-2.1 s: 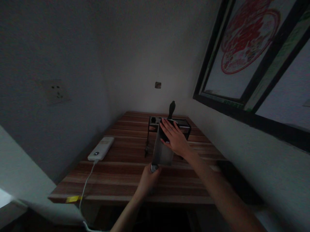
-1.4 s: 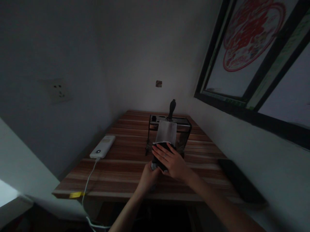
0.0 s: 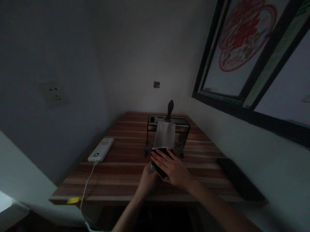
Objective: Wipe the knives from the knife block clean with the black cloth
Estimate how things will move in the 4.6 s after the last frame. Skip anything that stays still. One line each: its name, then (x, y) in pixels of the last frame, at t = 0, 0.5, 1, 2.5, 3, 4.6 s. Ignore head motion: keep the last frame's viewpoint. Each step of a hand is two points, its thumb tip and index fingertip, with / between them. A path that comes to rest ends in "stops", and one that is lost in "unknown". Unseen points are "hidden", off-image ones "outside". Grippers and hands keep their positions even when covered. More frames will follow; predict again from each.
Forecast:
black cloth: (162, 162) (162, 159) (164, 158) (164, 154) (168, 164) (159, 162)
left hand: (162, 169)/(162, 168) (161, 169)/(161, 168) (160, 168)/(161, 168) (160, 168)/(161, 167) (161, 169)/(162, 165) (161, 162)/(161, 157)
right hand: (161, 176)/(151, 158) (162, 171)/(152, 156) (164, 169)/(154, 152) (158, 169)/(154, 151) (172, 167)/(160, 161) (165, 168)/(157, 164)

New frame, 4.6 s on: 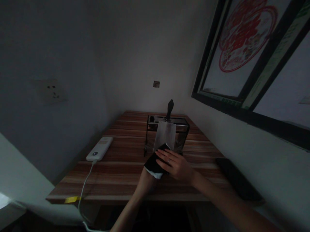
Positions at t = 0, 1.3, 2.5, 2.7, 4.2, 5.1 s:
black cloth: (158, 162) (160, 148) (163, 140) (160, 153) (163, 146) (167, 125)
left hand: (160, 162)/(160, 156) (159, 168)/(159, 167) (159, 166)/(159, 167) (159, 169)/(160, 166) (159, 165)/(160, 162) (159, 164)/(160, 164)
right hand: (164, 168)/(156, 163) (156, 161)/(150, 148) (159, 151)/(153, 138) (158, 165)/(150, 152) (159, 157)/(154, 143) (162, 134)/(159, 121)

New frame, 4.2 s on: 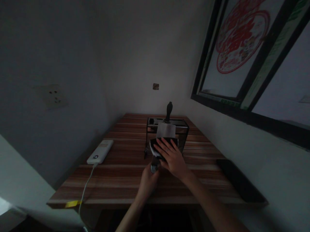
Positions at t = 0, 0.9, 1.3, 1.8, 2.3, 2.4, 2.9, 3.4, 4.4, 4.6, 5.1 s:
black cloth: (163, 148) (167, 127) (165, 141) (160, 164) (161, 159) (162, 157) (164, 144) (166, 128) (164, 150) (163, 158) (161, 163)
right hand: (160, 159)/(154, 145) (162, 135)/(159, 123) (160, 150)/(156, 138) (159, 178)/(150, 164) (159, 171)/(151, 158) (159, 168)/(152, 154) (160, 154)/(155, 142) (161, 136)/(158, 125) (160, 161)/(154, 147) (160, 170)/(152, 156) (159, 176)/(150, 162)

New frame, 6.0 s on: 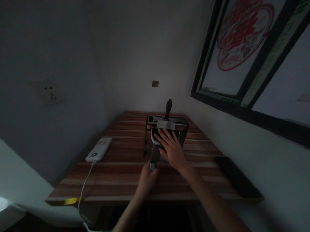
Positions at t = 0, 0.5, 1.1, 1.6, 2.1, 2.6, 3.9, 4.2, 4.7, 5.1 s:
black cloth: (164, 137) (165, 125) (166, 130) (162, 158) (160, 161) (163, 141) (162, 155) (161, 162) (161, 155) (164, 138)
right hand: (159, 147)/(155, 135) (160, 134)/(157, 123) (160, 141)/(156, 129) (157, 169)/(151, 155) (156, 172)/(150, 158) (158, 151)/(154, 139) (158, 166)/(152, 152) (158, 175)/(151, 161) (157, 166)/(151, 151) (159, 148)/(155, 136)

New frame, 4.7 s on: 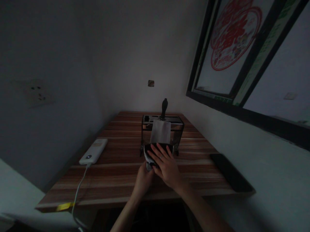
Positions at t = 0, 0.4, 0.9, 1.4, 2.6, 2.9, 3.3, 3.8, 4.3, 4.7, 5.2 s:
steel cleaver: (159, 142) (159, 144) (158, 145) (158, 145) (169, 143) (171, 142) (165, 141) (158, 140) stops
black cloth: (158, 154) (160, 138) (162, 125) (164, 130) (168, 166) (172, 165) (169, 161) (166, 155) (166, 154) (182, 144) (154, 151)
left hand: (155, 167)/(157, 163) (156, 164)/(156, 162) (156, 164)/(156, 164) (157, 164)/(155, 167) (159, 168)/(157, 166) (161, 171)/(161, 165) (161, 167)/(159, 159) (159, 164)/(158, 159) (157, 163)/(157, 159) (157, 164)/(155, 159) (155, 167)/(158, 168)
right hand: (154, 165)/(148, 151) (156, 148)/(151, 136) (157, 134)/(153, 123) (159, 139)/(155, 127) (170, 171)/(168, 163) (170, 164)/(170, 159) (167, 154)/(168, 148) (162, 149)/(163, 143) (165, 148)/(165, 144) (181, 148)/(183, 141) (151, 161)/(142, 150)

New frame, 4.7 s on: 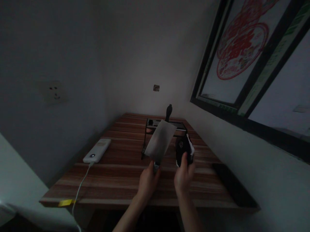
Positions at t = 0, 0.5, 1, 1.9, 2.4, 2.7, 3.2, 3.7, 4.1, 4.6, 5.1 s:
black cloth: (184, 150) (155, 155) (155, 156) (165, 135) (169, 128) (162, 140) (154, 159) (154, 156) (160, 142) (168, 128) (163, 138)
left hand: (158, 168)/(156, 163) (156, 172)/(158, 172) (155, 171)/(160, 172) (158, 169)/(155, 161) (157, 169)/(155, 161) (157, 169)/(154, 161) (154, 172)/(156, 167) (155, 171)/(156, 168) (157, 170)/(154, 161) stops
right hand: (183, 154)/(185, 147) (152, 165)/(145, 153) (148, 169)/(142, 157) (157, 144)/(153, 131) (161, 133)/(158, 122) (157, 147)/(152, 136) (151, 168)/(142, 158) (151, 165)/(143, 153) (154, 150)/(150, 137) (159, 135)/(159, 122) (160, 146)/(153, 134)

